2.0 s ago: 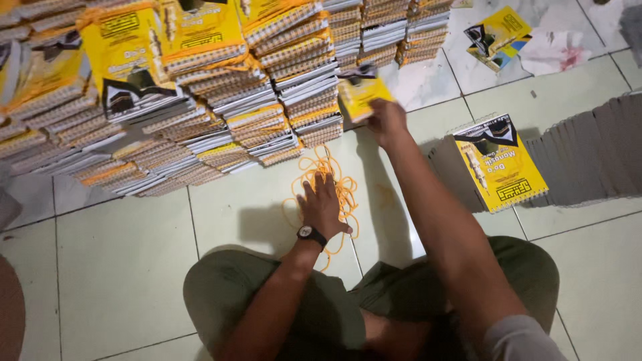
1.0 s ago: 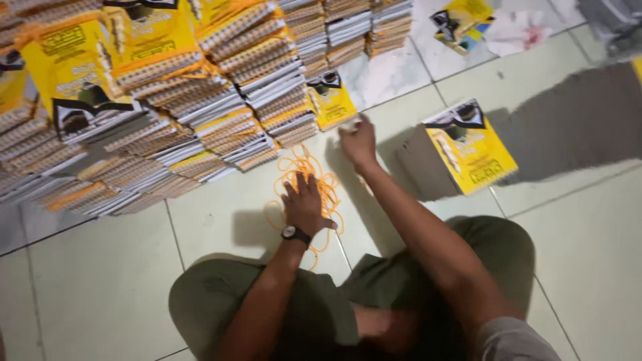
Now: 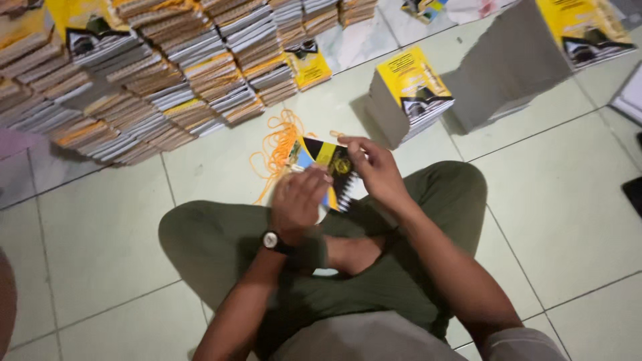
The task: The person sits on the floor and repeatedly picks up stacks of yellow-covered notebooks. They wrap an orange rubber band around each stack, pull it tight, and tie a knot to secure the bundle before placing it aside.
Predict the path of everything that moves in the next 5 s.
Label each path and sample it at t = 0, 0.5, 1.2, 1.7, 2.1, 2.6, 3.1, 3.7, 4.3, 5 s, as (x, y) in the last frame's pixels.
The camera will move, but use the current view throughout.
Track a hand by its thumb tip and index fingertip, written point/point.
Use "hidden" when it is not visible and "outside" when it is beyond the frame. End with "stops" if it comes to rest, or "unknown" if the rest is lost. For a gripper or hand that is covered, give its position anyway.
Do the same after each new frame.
yellow spiral-bound booklet: (325, 172) (246, 157) (275, 175) (280, 178) (280, 178) (280, 181) stops
orange cord: hidden (309, 171) (329, 157) (298, 152) (297, 152) (300, 154) stops
left hand: (319, 192)/(332, 177) (232, 158)/(228, 151) (264, 163)/(268, 155) (273, 165)/(274, 157) (275, 166)/(275, 156) (277, 168)/(279, 159) stops
right hand: (349, 142)/(336, 138) (321, 188)/(320, 185) (367, 116)/(368, 114) (301, 146)/(300, 135) (300, 150)/(296, 139) (312, 159)/(294, 129) (307, 160)/(295, 127) (307, 155)/(301, 123) stops

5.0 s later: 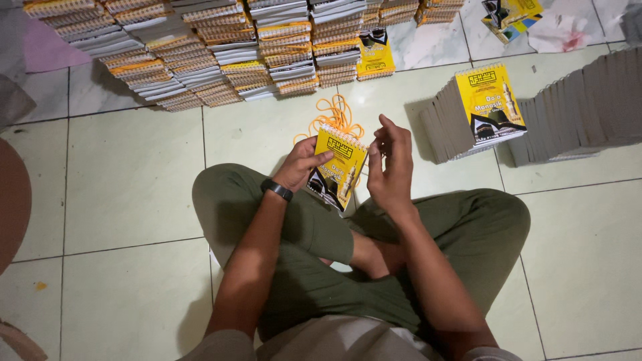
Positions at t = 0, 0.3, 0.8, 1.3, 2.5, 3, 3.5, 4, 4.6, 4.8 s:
yellow spiral-bound booklet: (336, 168) (336, 168) (336, 166) (337, 167) (348, 183) stops
orange cord: (368, 149) (369, 150) (368, 151) (370, 149) (383, 142) (363, 151) (354, 155) stops
left hand: (335, 154)/(338, 145) (334, 153)/(337, 145) (336, 153)/(339, 145) (338, 153)/(342, 144) (281, 123)/(289, 110) (360, 148)/(364, 149) (351, 144)/(359, 141) (327, 134)/(331, 132) (359, 150)/(362, 145) (360, 149)/(363, 144)
right hand: (378, 146)/(384, 115) (380, 153)/(381, 119) (371, 149)/(378, 132) (365, 148)/(370, 132) (439, 120)/(440, 119) (382, 142)/(391, 116) (360, 160)/(366, 141) (391, 186)/(396, 179) (360, 159)/(361, 161) (356, 159)/(359, 158)

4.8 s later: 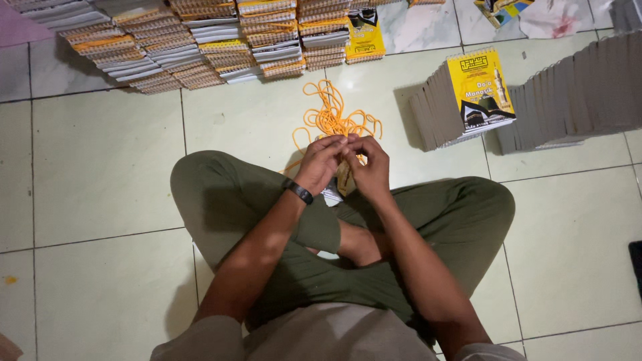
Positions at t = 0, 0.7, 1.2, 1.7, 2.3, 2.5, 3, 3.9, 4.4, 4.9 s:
orange cord: (345, 147) (342, 155) (344, 156) (351, 159) (365, 153) (362, 155) (357, 163) (355, 157) (353, 153) (357, 155)
left hand: (347, 139)/(350, 133) (336, 133)/(341, 130) (335, 132)/(339, 130) (354, 153)/(355, 157) (363, 158)/(362, 154) (358, 150)/(360, 162) (354, 171)/(355, 170) (351, 155)/(357, 152) (349, 154)/(352, 149) (360, 152)/(358, 151)
right hand: (343, 149)/(346, 148) (344, 174)/(353, 175) (350, 175)/(357, 177) (352, 158)/(353, 143) (372, 143)/(373, 146) (367, 146)/(368, 148) (358, 158)/(357, 161) (357, 147)/(355, 148) stops

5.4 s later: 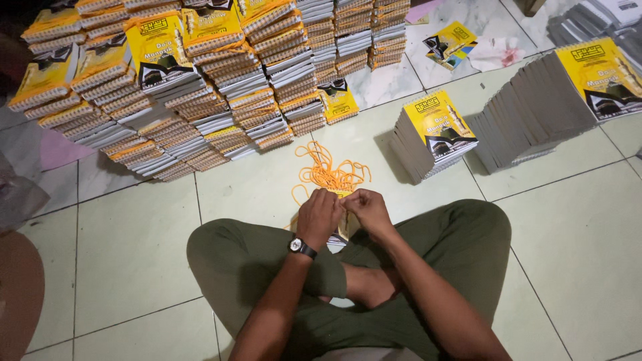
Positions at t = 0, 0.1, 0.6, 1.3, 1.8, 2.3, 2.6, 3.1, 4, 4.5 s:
yellow spiral-bound booklet: (335, 221) (335, 221) (335, 221) (335, 221) (332, 217) (331, 223) (295, 200) (326, 290) (306, 260) (344, 297)
orange cord: (342, 202) (342, 202) (342, 203) (346, 201) (330, 192) (379, 209) (379, 192) (380, 249) (326, 239) (346, 247)
left hand: (338, 200)/(333, 203) (336, 200)/(333, 202) (337, 204)/(331, 207) (343, 213)/(341, 211) (338, 207)/(316, 183) (325, 207)/(315, 197) (280, 178)/(279, 169) (318, 269)/(330, 262) (286, 235)/(291, 224) (354, 276)/(345, 269)
right hand: (341, 203)/(342, 201) (343, 201)/(342, 199) (342, 202)/(341, 205) (345, 198)/(347, 204) (333, 173)/(330, 181) (432, 179)/(425, 179) (435, 211)/(432, 196) (374, 200)/(376, 199) (363, 229)/(349, 226) (336, 245)/(333, 241)

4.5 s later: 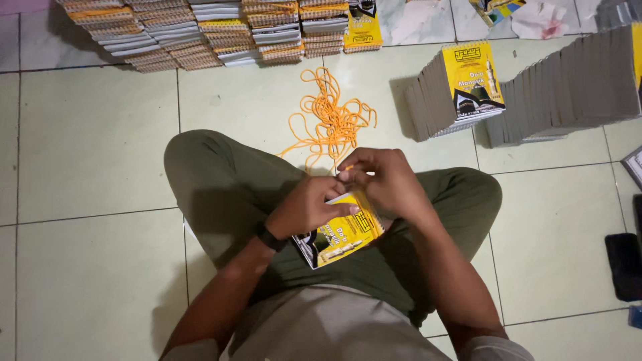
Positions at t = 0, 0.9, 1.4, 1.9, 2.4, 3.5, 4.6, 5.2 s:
yellow spiral-bound booklet: (338, 230) (342, 224) (342, 224) (340, 224) (340, 225) (339, 221) (342, 219) (353, 214)
orange cord: (353, 180) (335, 181) (338, 187) (345, 187) (345, 190) (340, 186) (340, 184) (352, 180)
left hand: (355, 210)/(346, 202) (335, 192)/(344, 178) (338, 186)/(343, 177) (340, 187)/(345, 182) (341, 191)/(344, 187) (335, 184)/(333, 190) (337, 193)/(337, 181) (348, 190)/(349, 176)
right hand: (343, 176)/(340, 171) (339, 185)/(342, 183) (342, 184)/(342, 181) (349, 196)/(354, 174) (345, 211)/(357, 186) (333, 196)/(343, 198) (334, 201)/(335, 200) (354, 190)/(351, 174)

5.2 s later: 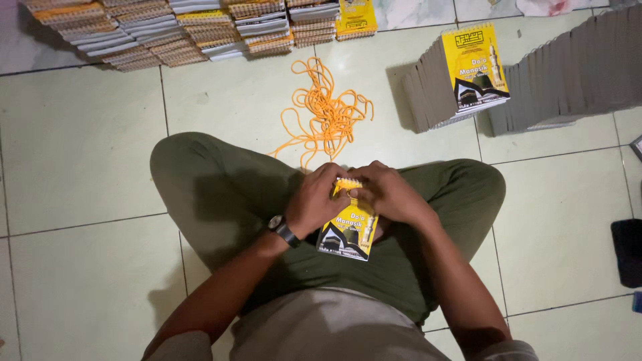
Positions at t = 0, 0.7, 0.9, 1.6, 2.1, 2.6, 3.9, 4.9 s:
yellow spiral-bound booklet: (349, 220) (351, 214) (360, 198) (352, 6) (353, 3) (355, 2) (355, 15) (355, 15)
yellow spiral-bound booklet: (475, 67) (475, 67) (475, 67) (475, 67) (475, 67) (475, 67) (292, 104) (287, 107)
orange cord: (347, 183) (351, 178) (364, 160) (354, 28) (354, 28) (355, 27) (355, 37) (355, 37)
left hand: (343, 191)/(345, 176) (350, 182)/(345, 176) (353, 170)/(350, 142) (319, 176)/(322, 117) (318, 176)/(322, 116) (320, 177)/(323, 117) (268, 99)/(266, 90) (262, 96)/(266, 96)
right hand: (350, 191)/(347, 174) (357, 187)/(355, 174) (372, 170)/(364, 157) (363, 19)/(378, 11) (356, 34)/(373, 14) (356, 37)/(375, 15) (357, 137)/(350, 124) (335, 147)/(329, 140)

